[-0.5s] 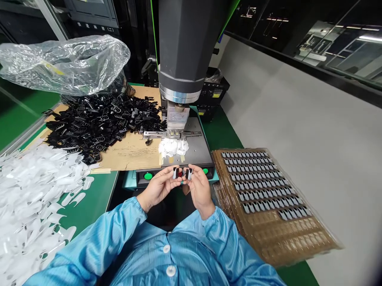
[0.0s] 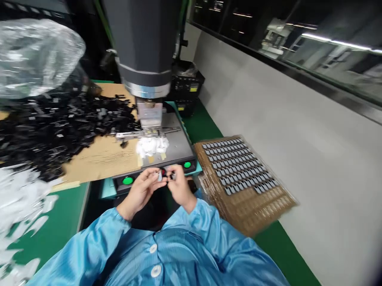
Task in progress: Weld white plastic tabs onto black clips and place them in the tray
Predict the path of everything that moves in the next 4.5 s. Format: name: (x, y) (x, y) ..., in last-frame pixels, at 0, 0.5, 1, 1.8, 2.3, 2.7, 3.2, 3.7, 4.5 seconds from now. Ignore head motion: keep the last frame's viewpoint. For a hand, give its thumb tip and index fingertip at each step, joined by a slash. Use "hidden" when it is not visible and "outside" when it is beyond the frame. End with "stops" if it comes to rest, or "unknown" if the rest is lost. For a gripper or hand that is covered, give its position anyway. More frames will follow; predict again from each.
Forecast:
black clip with white tab: (161, 175) (222, 183) (257, 195) (252, 194) stops
black clip with white tab: (173, 176) (226, 185) (261, 196) hidden hidden (254, 190) stops
left hand: (158, 174)/(158, 171) (167, 188)/(166, 187) (165, 188)/(164, 186) (167, 189)/(165, 190) (162, 174)/(161, 174) (143, 160)/(141, 156) (135, 152)/(139, 145) (137, 149)/(141, 149) (137, 147)/(139, 149)
right hand: (164, 180)/(167, 171) (221, 185)/(220, 180) (258, 199)/(259, 195) (251, 198)/(251, 190) (220, 167)/(218, 161) (160, 153)/(158, 148) (168, 146)/(166, 146) (171, 144)/(168, 141) (170, 142)/(170, 142)

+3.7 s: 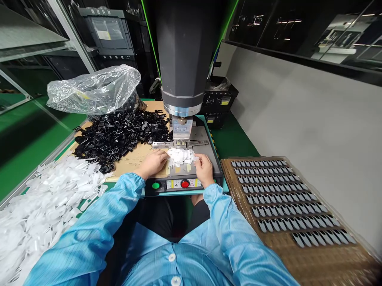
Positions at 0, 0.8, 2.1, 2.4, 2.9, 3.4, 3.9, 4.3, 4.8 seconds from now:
black plastic clip: (156, 154) (156, 154) (156, 154) hidden hidden hidden hidden (168, 150) (173, 147)
black plastic clip: hidden hidden hidden hidden hidden hidden (159, 139) (193, 152) (190, 149)
white plastic tab: hidden (168, 155) (179, 143) (180, 143) (178, 142) hidden hidden hidden hidden
white plastic tab: (196, 159) (194, 159) (183, 143) (183, 143) (183, 142) hidden hidden hidden hidden
left hand: (166, 159)/(169, 160) (167, 158)/(168, 160) (180, 148)/(180, 143) (179, 148)/(178, 144) (156, 159)/(153, 150) (158, 154)/(157, 152) (156, 154)/(157, 152) (167, 153)/(168, 149) (180, 145)/(180, 144)
right hand: (198, 159)/(194, 156) (197, 157)/(196, 156) (183, 149)/(181, 141) (185, 150)/(183, 143) (177, 162)/(174, 157) (160, 141)/(159, 137) (158, 141)/(155, 133) (195, 155)/(190, 149) (187, 146)/(183, 141)

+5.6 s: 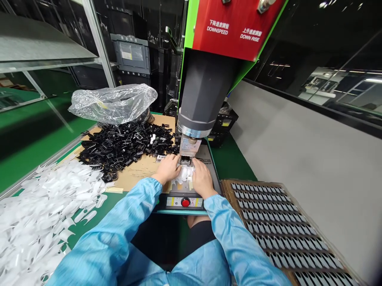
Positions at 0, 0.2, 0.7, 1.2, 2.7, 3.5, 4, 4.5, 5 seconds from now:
left hand: (180, 165)/(180, 156) (167, 188)/(169, 172) (157, 198)/(163, 179) (132, 142)/(126, 137) (168, 261)/(171, 246) (167, 259)/(174, 246) (172, 225)/(173, 217) (176, 168)/(175, 161) unknown
right hand: (195, 172)/(192, 159) (211, 191)/(210, 178) (214, 199)/(213, 187) (203, 182)/(206, 174) (200, 183)/(205, 175) (202, 183)/(205, 177) (202, 183)/(205, 177) (198, 175)/(200, 167) (188, 159)/(188, 157)

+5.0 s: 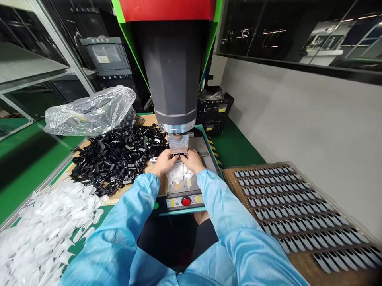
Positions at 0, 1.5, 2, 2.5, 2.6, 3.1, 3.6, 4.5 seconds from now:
black plastic clip: hidden (180, 217) (182, 219) (218, 244) (253, 246) (314, 275) (307, 272) (304, 275)
black plastic clip: (184, 154) (194, 217) (196, 220) (226, 251) (260, 256) (323, 278) (315, 273) (313, 274)
right hand: (182, 156)/(182, 154) (198, 216)/(196, 205) (195, 220)/(193, 208) (216, 244)/(217, 232) (249, 247)/(250, 237) (315, 279)/(317, 272) (308, 278)/(308, 265) (200, 187)/(196, 182)

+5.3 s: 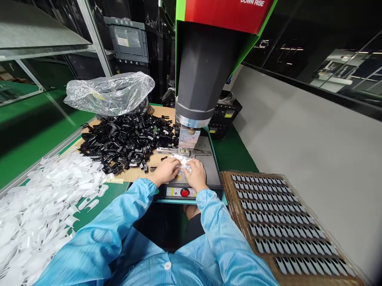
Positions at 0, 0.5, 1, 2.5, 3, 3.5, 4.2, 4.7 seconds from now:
black plastic clip: hidden hidden hidden hidden (155, 168) (158, 166) (181, 150) (184, 150)
black plastic clip: (153, 168) hidden hidden (159, 164) (193, 156) (188, 151) stops
white plastic tab: hidden (178, 158) (183, 150) hidden hidden hidden hidden hidden
white plastic tab: hidden (192, 162) (190, 151) hidden hidden hidden hidden hidden
left hand: (179, 168)/(182, 167) (178, 158)/(178, 159) (180, 152)/(184, 152) (152, 173)/(152, 173) (155, 171)/(155, 172) (157, 170)/(158, 170) (182, 152)/(183, 149) (181, 162)/(179, 151)
right hand: (186, 169)/(185, 165) (193, 165)/(194, 165) (193, 154)/(189, 150) (161, 167)/(156, 159) (193, 159)/(192, 154) (192, 154)/(190, 150) (189, 155)/(187, 150) (194, 162)/(192, 153)

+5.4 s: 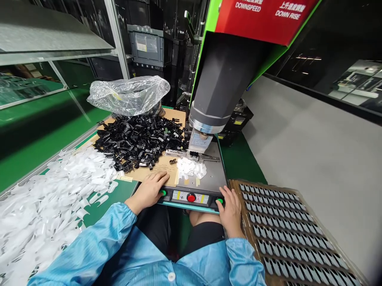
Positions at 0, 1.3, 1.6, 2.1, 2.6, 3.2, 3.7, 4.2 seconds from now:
black plastic clip: (192, 154) hidden (190, 155) (191, 153) (186, 190) (187, 196) stops
black plastic clip: (196, 155) hidden (198, 157) (198, 154) (192, 187) (193, 195) (197, 199) (197, 202)
left hand: (160, 191)/(170, 177) (175, 169)/(175, 158) (189, 158)/(188, 148) (194, 156)/(194, 153) (188, 196)/(185, 188) (189, 203)/(186, 196) (187, 198)/(187, 194) (184, 198)/(189, 191)
right hand: (220, 200)/(220, 188) (202, 174)/(205, 165) (198, 161)/(201, 155) (199, 154)/(199, 152) (192, 190)/(193, 182) (189, 197)/(193, 191) (197, 200)/(197, 192) (197, 202)/(196, 194)

